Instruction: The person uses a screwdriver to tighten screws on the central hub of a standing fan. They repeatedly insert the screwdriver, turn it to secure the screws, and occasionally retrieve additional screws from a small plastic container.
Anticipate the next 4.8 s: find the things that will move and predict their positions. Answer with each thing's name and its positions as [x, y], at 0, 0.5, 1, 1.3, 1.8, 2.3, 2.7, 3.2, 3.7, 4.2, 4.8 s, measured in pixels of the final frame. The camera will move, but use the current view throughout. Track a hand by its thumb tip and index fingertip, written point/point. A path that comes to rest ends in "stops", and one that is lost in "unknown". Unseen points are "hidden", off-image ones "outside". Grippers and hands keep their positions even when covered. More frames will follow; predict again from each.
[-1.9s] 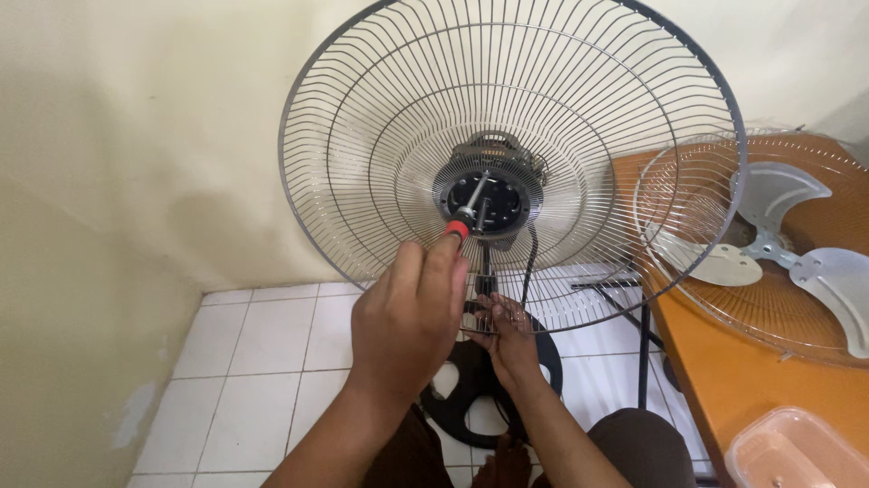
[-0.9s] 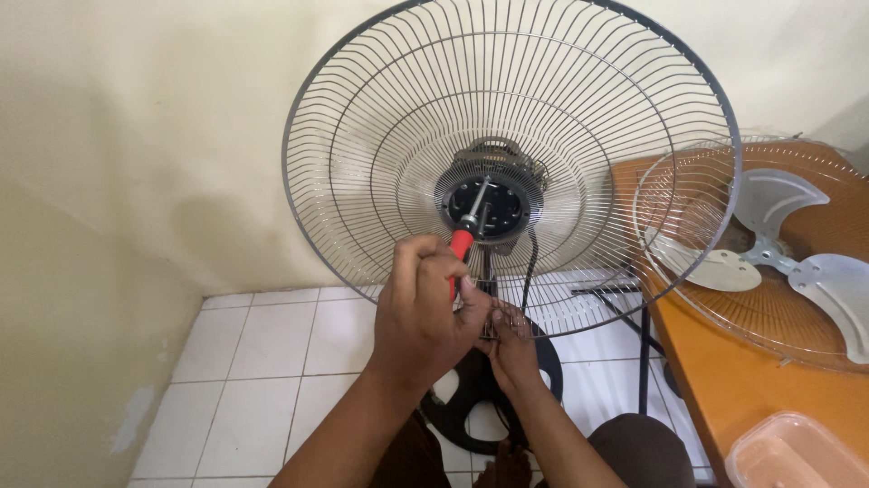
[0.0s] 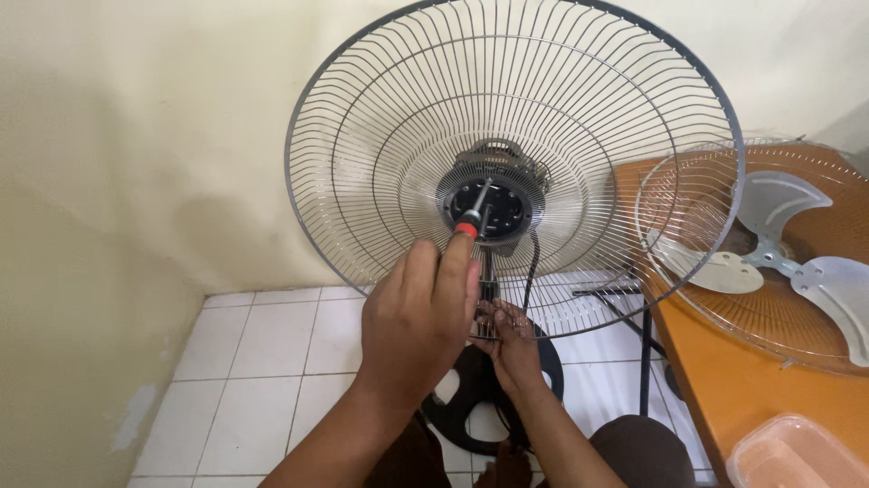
left hand: [476, 263]/[461, 231] [485, 275]/[485, 261] [475, 269]/[452, 246] [490, 292]/[464, 246] [491, 275]/[466, 242] [474, 268]/[458, 233] [477, 263]/[461, 236] [473, 266]/[460, 236] [481, 272]/[464, 242] [474, 274]/[467, 244] [473, 267]/[453, 244]

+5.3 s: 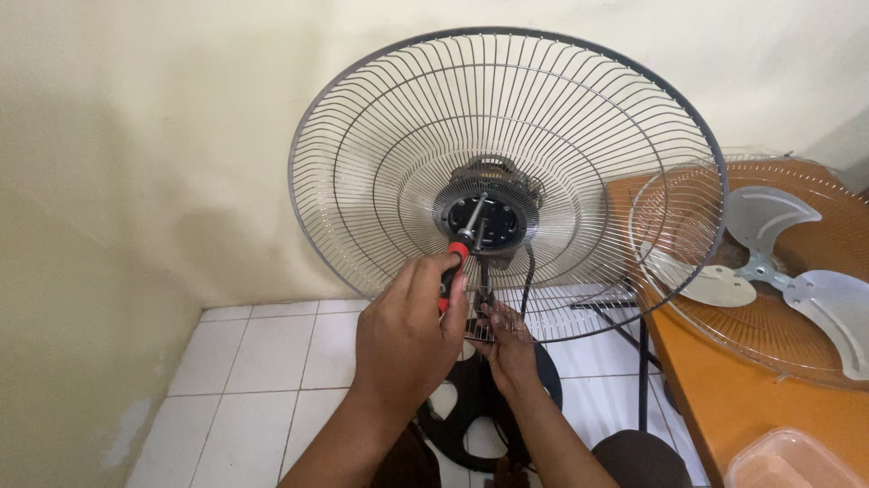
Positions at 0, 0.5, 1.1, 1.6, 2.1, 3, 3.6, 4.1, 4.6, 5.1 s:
left hand: [464, 276]/[453, 256] [459, 289]/[449, 262] [471, 280]/[442, 245] [473, 284]/[476, 247] [474, 286]/[454, 252] [488, 297]/[463, 269] [479, 290]/[464, 260] [474, 289]/[456, 274] [475, 287]/[461, 247] [474, 290]/[461, 267]

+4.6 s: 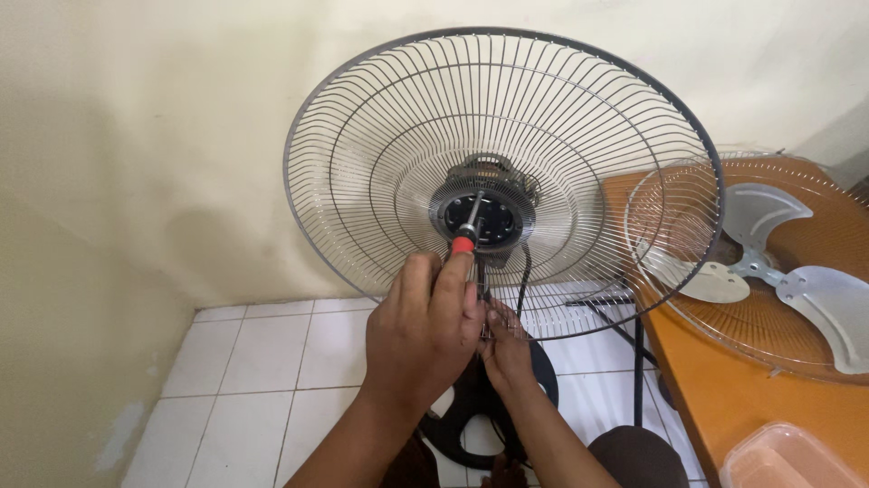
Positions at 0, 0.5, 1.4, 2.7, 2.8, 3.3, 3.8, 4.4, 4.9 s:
left hand: [475, 283]/[461, 242] [475, 286]/[461, 262] [471, 279]/[457, 251] [475, 287]/[467, 254] [469, 292]/[472, 246] [472, 286]/[460, 246] [481, 284]/[464, 253] [471, 269]/[447, 247] [470, 278]/[458, 254]

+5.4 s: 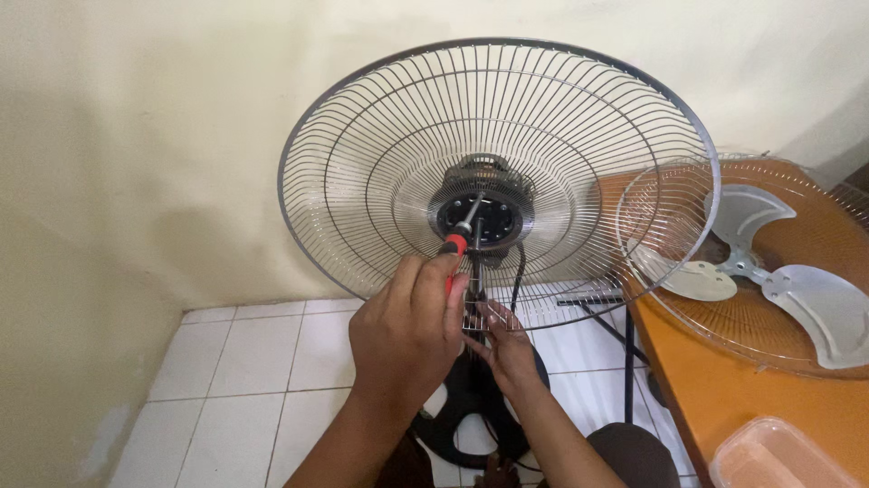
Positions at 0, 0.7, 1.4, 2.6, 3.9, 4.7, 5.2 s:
left hand: [465, 278]/[448, 257] [464, 278]/[450, 257] [460, 279]/[448, 258] [462, 276]/[447, 255] [489, 289]/[467, 264] [485, 299]/[470, 264] [476, 297]/[471, 269]
right hand: [493, 315]/[487, 302] [490, 316]/[484, 304] [499, 328]/[504, 326] [511, 331]/[505, 335] [484, 258]/[478, 236] [469, 259]/[478, 246] [472, 264]/[478, 238]

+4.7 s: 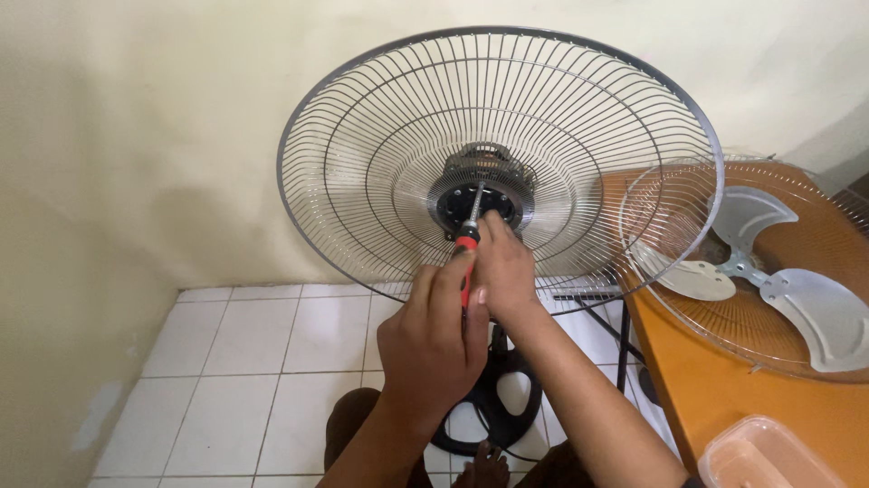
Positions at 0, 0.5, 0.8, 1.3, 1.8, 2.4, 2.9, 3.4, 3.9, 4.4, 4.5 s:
left hand: [480, 291]/[467, 255] [472, 289]/[467, 260] [467, 286]/[465, 257] [469, 287]/[467, 256] [465, 281]/[463, 249] [472, 281]/[470, 252] [482, 281]/[478, 260] [489, 280]/[471, 242] [486, 278]/[460, 249] [475, 269]/[449, 251] [468, 264]/[448, 252]

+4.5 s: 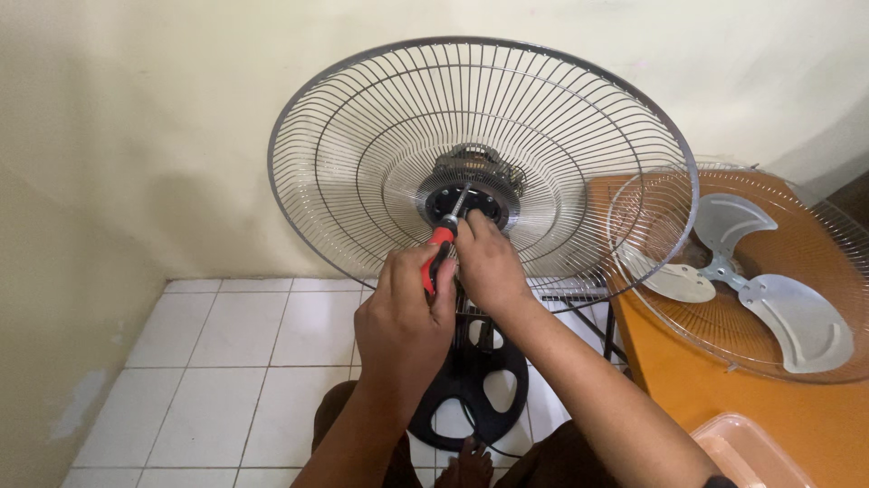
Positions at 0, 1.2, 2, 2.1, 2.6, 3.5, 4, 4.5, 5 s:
left hand: [451, 261]/[431, 249] [465, 276]/[443, 245] [457, 281]/[445, 272] [458, 282]/[446, 269] [459, 269]/[442, 254] [455, 267]/[439, 241] [452, 278]/[448, 253] [446, 271]/[430, 239] [451, 275]/[440, 243]
right hand: [458, 258]/[454, 230] [458, 265]/[456, 239] [449, 260]/[462, 241] [448, 257]/[461, 239] stops

